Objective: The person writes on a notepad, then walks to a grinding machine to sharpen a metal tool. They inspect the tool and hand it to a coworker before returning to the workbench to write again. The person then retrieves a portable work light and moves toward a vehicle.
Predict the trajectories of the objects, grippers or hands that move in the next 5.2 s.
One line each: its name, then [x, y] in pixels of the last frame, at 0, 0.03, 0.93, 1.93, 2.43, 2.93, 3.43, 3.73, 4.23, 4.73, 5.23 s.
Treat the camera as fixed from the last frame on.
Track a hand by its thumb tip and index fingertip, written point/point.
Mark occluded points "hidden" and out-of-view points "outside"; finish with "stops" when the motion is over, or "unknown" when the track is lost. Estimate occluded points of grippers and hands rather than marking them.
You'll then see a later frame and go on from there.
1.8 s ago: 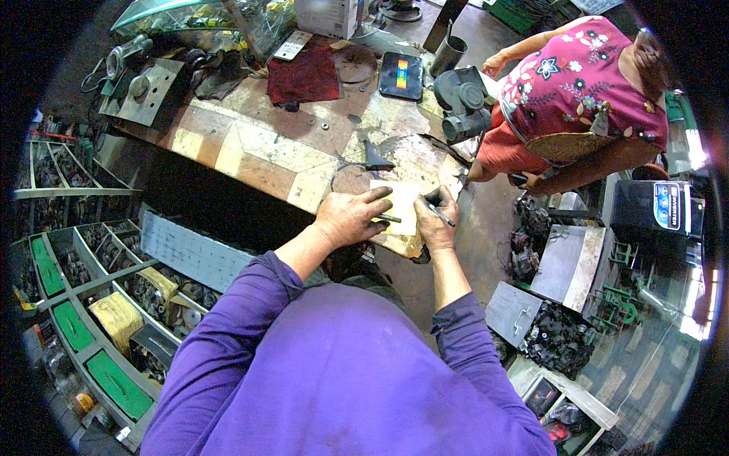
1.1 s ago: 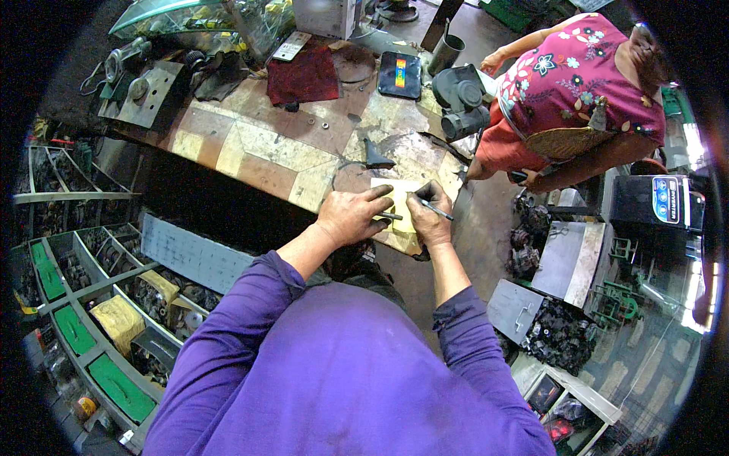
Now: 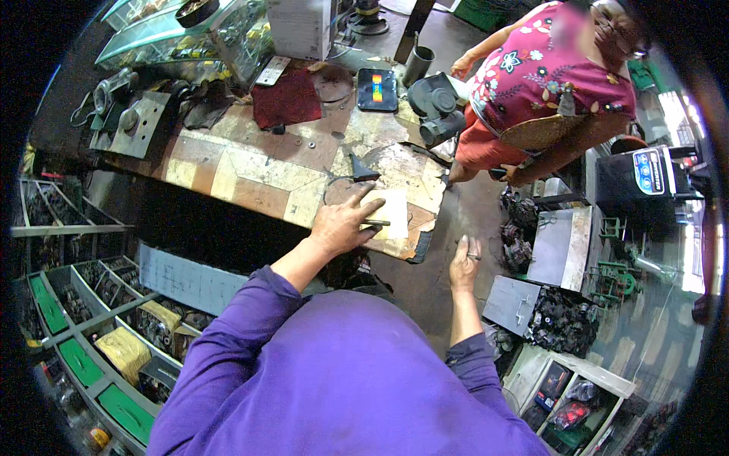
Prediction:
yellow note paper: [387, 212] [387, 212] [388, 210] [458, 187] [488, 144] [488, 144] hidden hidden hidden hidden hidden
black pen: [472, 255] [471, 258] [423, 225] [430, 255] [432, 267] [469, 241] [514, 201] [474, 112] [406, 49] [435, 41] hidden
thin dark metal rod tool: [374, 222] [370, 220] [238, 222] [230, 270] [262, 272] [434, 225] [482, 197] [465, 121] [401, 58] [439, 56] [499, 19]
small black metal part: hidden hidden hidden hidden hidden [490, 262] [530, 215] [519, 166] [509, 172] [513, 132] [495, 89]
left hand: [373, 229]/[376, 204] [372, 227]/[374, 201] [251, 217]/[256, 228] [240, 269]/[238, 277] [266, 275]/[258, 273] [461, 240]/[458, 234] [504, 205]/[498, 199] [487, 112]/[478, 115] [416, 51]/[403, 55] [447, 48]/[437, 56] outside/[493, 8]
right hand: [458, 235]/[464, 236] [460, 241]/[467, 239] [405, 220]/[425, 219] [463, 201]/[462, 203] [422, 264]/[429, 263] [478, 274]/[478, 240] [524, 210]/[516, 203] [515, 181]/[516, 159] [508, 179]/[505, 172] [514, 136]/[510, 133] [498, 93]/[492, 91]

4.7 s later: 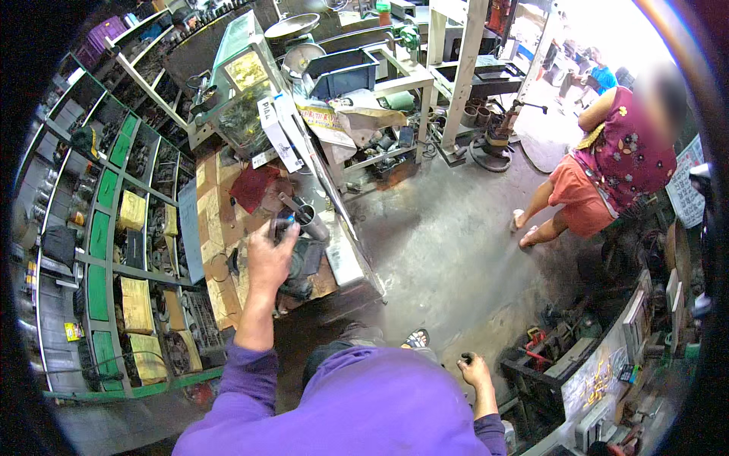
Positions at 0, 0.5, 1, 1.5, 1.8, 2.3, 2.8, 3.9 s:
thin dark metal rod tool: [275, 229] [479, 217] [508, 164] [464, 210] [495, 188] [547, 112] [540, 100] [545, 69]
small black metal part: [466, 358] [492, 303] [544, 277] [575, 258] [588, 226] [598, 199] [595, 124] [597, 102]
left hand: [298, 225]/[293, 227] [462, 176]/[496, 197] [512, 157]/[511, 165] [467, 220]/[460, 216] [498, 190]/[495, 194] [548, 113]/[544, 114] [542, 100]/[538, 101] [547, 69]/[545, 71]
right hand: [458, 362]/[464, 356] [487, 310]/[489, 303] [532, 347]/[530, 353] [574, 253]/[572, 257] [587, 223]/[585, 226] [596, 196]/[596, 202] [594, 123]/[594, 126] [595, 99]/[595, 102]

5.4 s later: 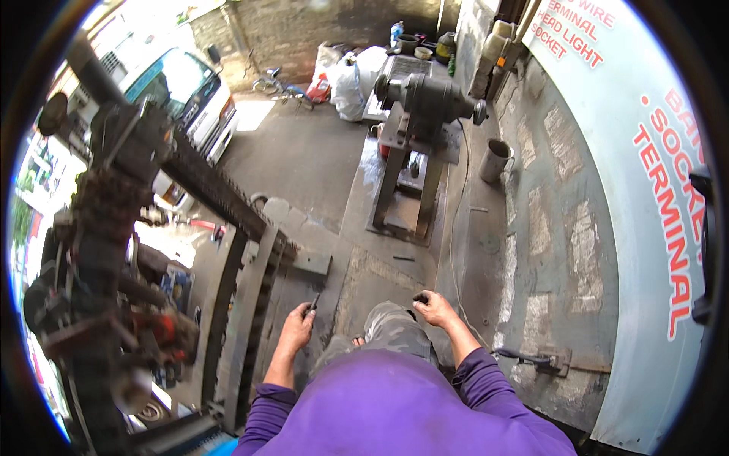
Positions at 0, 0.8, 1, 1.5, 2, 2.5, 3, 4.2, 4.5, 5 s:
thin dark metal rod tool: [311, 307] [329, 158] [325, 155] [353, 267] [390, 395] outside outside outside outside hidden
small black metal part: [420, 300] hidden hidden hidden [321, 270] outside outside hidden hidden hidden
left hand: [313, 313]/[312, 308] [327, 160]/[323, 159] [324, 158]/[320, 157] [295, 216]/[291, 223] [361, 394]/[366, 399] outside outside outside outside unknown
right hand: [414, 304]/[416, 298] [421, 156]/[431, 142] [424, 155]/[435, 141] [380, 204]/[372, 197] [331, 271]/[319, 271] outside outside unknown

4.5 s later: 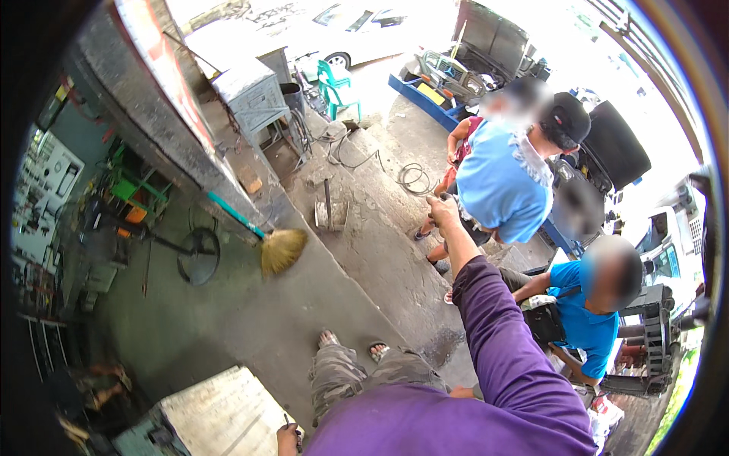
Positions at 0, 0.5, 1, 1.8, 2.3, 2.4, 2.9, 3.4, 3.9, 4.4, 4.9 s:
yellow note paper: hidden hidden [461, 159] [383, 217] [348, 449] outside outside outside hidden hidden hidden
thin dark metal rod tool: [287, 424] [211, 326] [210, 279] [380, 174] [377, 442] outside outside outside hidden hidden hidden
small black metal part: [444, 198] [434, 164] hidden hidden hidden hidden hidden hidden hidden hidden hidden
left hand: [295, 425]/[298, 428] [215, 327]/[215, 331] [217, 279]/[211, 281] [374, 189]/[384, 187] [356, 445]/[360, 438] outside outside outside unknown
right hand: [428, 196]/[439, 194] [422, 159]/[428, 161] [457, 155]/[458, 165] [382, 221]/[388, 223] [342, 453]/[348, 451] outside outside outside unknown

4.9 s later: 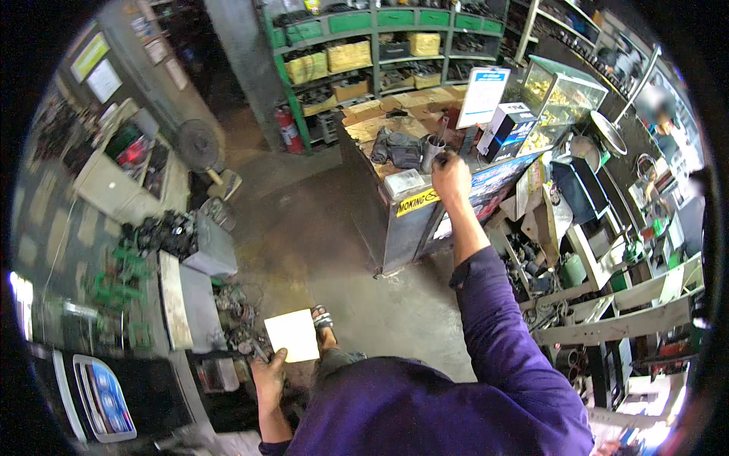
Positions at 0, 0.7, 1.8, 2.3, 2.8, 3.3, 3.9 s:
yellow note paper: [292, 335] [343, 133] [368, 113] stops
black pen: hidden [459, 155] [359, 120] [364, 128] stops
thin dark metal rod tool: [260, 352] [323, 124] [364, 106] [378, 113] stops
left hand: [284, 351]/[281, 349] [331, 130]/[331, 131] [362, 109]/[369, 109] [367, 121]/[385, 112] [368, 121]/[384, 112] stops
right hand: [435, 161]/[443, 158] [449, 153]/[456, 165] [361, 113]/[361, 117] [370, 122]/[373, 124] stops

